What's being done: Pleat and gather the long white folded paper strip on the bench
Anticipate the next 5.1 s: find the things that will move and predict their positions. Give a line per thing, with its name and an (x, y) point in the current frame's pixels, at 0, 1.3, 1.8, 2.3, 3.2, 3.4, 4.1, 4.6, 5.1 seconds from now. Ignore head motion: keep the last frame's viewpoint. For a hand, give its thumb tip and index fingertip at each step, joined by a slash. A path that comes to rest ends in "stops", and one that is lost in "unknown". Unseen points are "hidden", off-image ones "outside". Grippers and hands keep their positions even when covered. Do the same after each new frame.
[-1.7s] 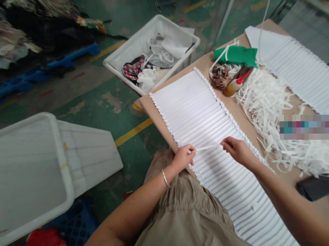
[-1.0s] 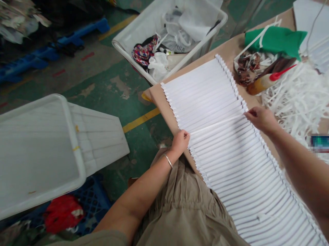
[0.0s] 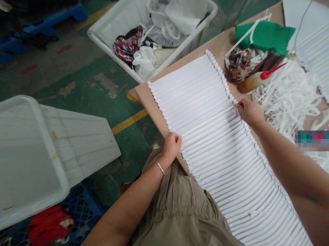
thin white paper strip: hidden hidden hidden (252, 133) (207, 119) (205, 118) (204, 118) (202, 115) hidden
left hand: (180, 138)/(179, 141) (177, 137)/(177, 137) (186, 143)/(187, 140) (229, 162)/(235, 160) (179, 134)/(179, 137) (179, 133)/(178, 136) (178, 132)/(178, 136) (176, 132)/(174, 134) (184, 140)/(185, 139)
right hand: (236, 106)/(238, 107) (246, 103)/(249, 105) unknown

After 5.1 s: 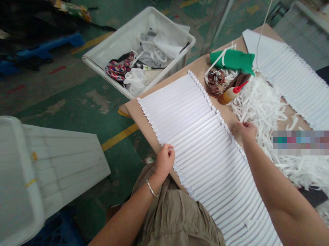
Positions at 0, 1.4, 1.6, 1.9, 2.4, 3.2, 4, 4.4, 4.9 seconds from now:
thin white paper strip: (242, 121) (190, 123) (189, 123) (189, 125) (187, 124) hidden hidden hidden hidden
thin white paper strip: hidden hidden hidden hidden hidden (221, 136) (188, 124) (187, 121) (186, 121)
left hand: (173, 151)/(174, 150) (164, 141)/(165, 145) (164, 141)/(164, 144) (164, 140)/(164, 144) (165, 140)/(164, 144) (200, 160)/(205, 158) (161, 139)/(162, 143) (162, 137)/(162, 140) (162, 136)/(162, 140)
right hand: (238, 124)/(240, 127) (213, 110)/(215, 110) (212, 109)/(214, 110) (211, 110)/(213, 110) (208, 110)/(211, 110) (223, 153)/(222, 156) (212, 112)/(214, 115) (210, 107)/(212, 108) (207, 107)/(210, 107)

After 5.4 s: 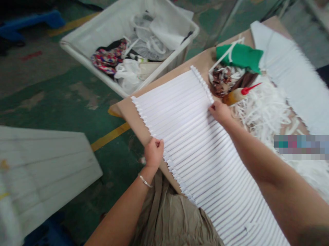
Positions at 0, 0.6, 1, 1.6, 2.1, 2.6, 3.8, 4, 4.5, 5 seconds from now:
smartphone in red case: (302, 145) (302, 145) (302, 145) (289, 140) (304, 141) (307, 178) (247, 174) (230, 166) (210, 172) (204, 171)
left hand: (161, 142)/(160, 146) (163, 151)/(158, 147) (176, 162)/(170, 157) (192, 176)/(180, 168) (198, 182)/(185, 172) outside/(280, 215) outside outside outside outside
right hand: (209, 109)/(212, 108) (216, 149)/(216, 151) (237, 166)/(234, 167) outside/(327, 152) outside unknown

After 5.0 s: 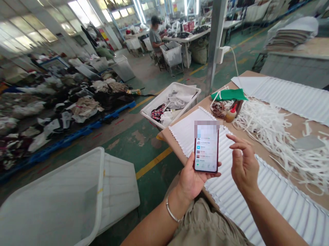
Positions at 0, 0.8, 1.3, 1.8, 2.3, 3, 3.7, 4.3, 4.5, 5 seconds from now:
smartphone in red case: (207, 148) (207, 150) (192, 141) (195, 140) (197, 139) (199, 137) (197, 136) (196, 136) (197, 135) (199, 136)
left hand: (194, 152)/(210, 150) (195, 154)/(211, 152) (182, 147)/(197, 144) (184, 146)/(204, 144) (186, 146)/(207, 146) (189, 145)/(208, 143) (188, 143)/(203, 140) (187, 143)/(200, 138) (189, 142)/(202, 138) (189, 143)/(206, 142)
right hand: (234, 151)/(231, 149) (223, 161)/(219, 156) (227, 196)/(221, 183) (195, 198)/(195, 187) (192, 190)/(192, 180) (195, 188)/(194, 178) (204, 193)/(202, 186) (208, 185)/(207, 179) (208, 186)/(206, 180) (197, 183)/(195, 176)

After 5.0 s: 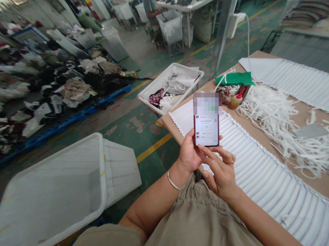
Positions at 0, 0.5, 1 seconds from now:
smartphone in red case: (207, 121) (202, 120) (199, 117)
left hand: (195, 129)/(213, 128) (189, 126)/(207, 123) (201, 137)/(202, 120)
right hand: (204, 170)/(202, 163) (219, 177)/(214, 173) (224, 179)/(220, 178)

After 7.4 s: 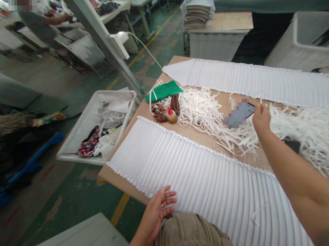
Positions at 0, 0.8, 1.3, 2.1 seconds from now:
thin white paper strip: hidden hidden (152, 215) (147, 161)
left hand: (164, 189)/(169, 188) (157, 202)/(161, 198) (149, 219)/(150, 225) (133, 185)/(134, 188)
right hand: (257, 107)/(256, 106) (194, 148)/(197, 149) (153, 214)/(161, 215) (158, 141)/(161, 140)

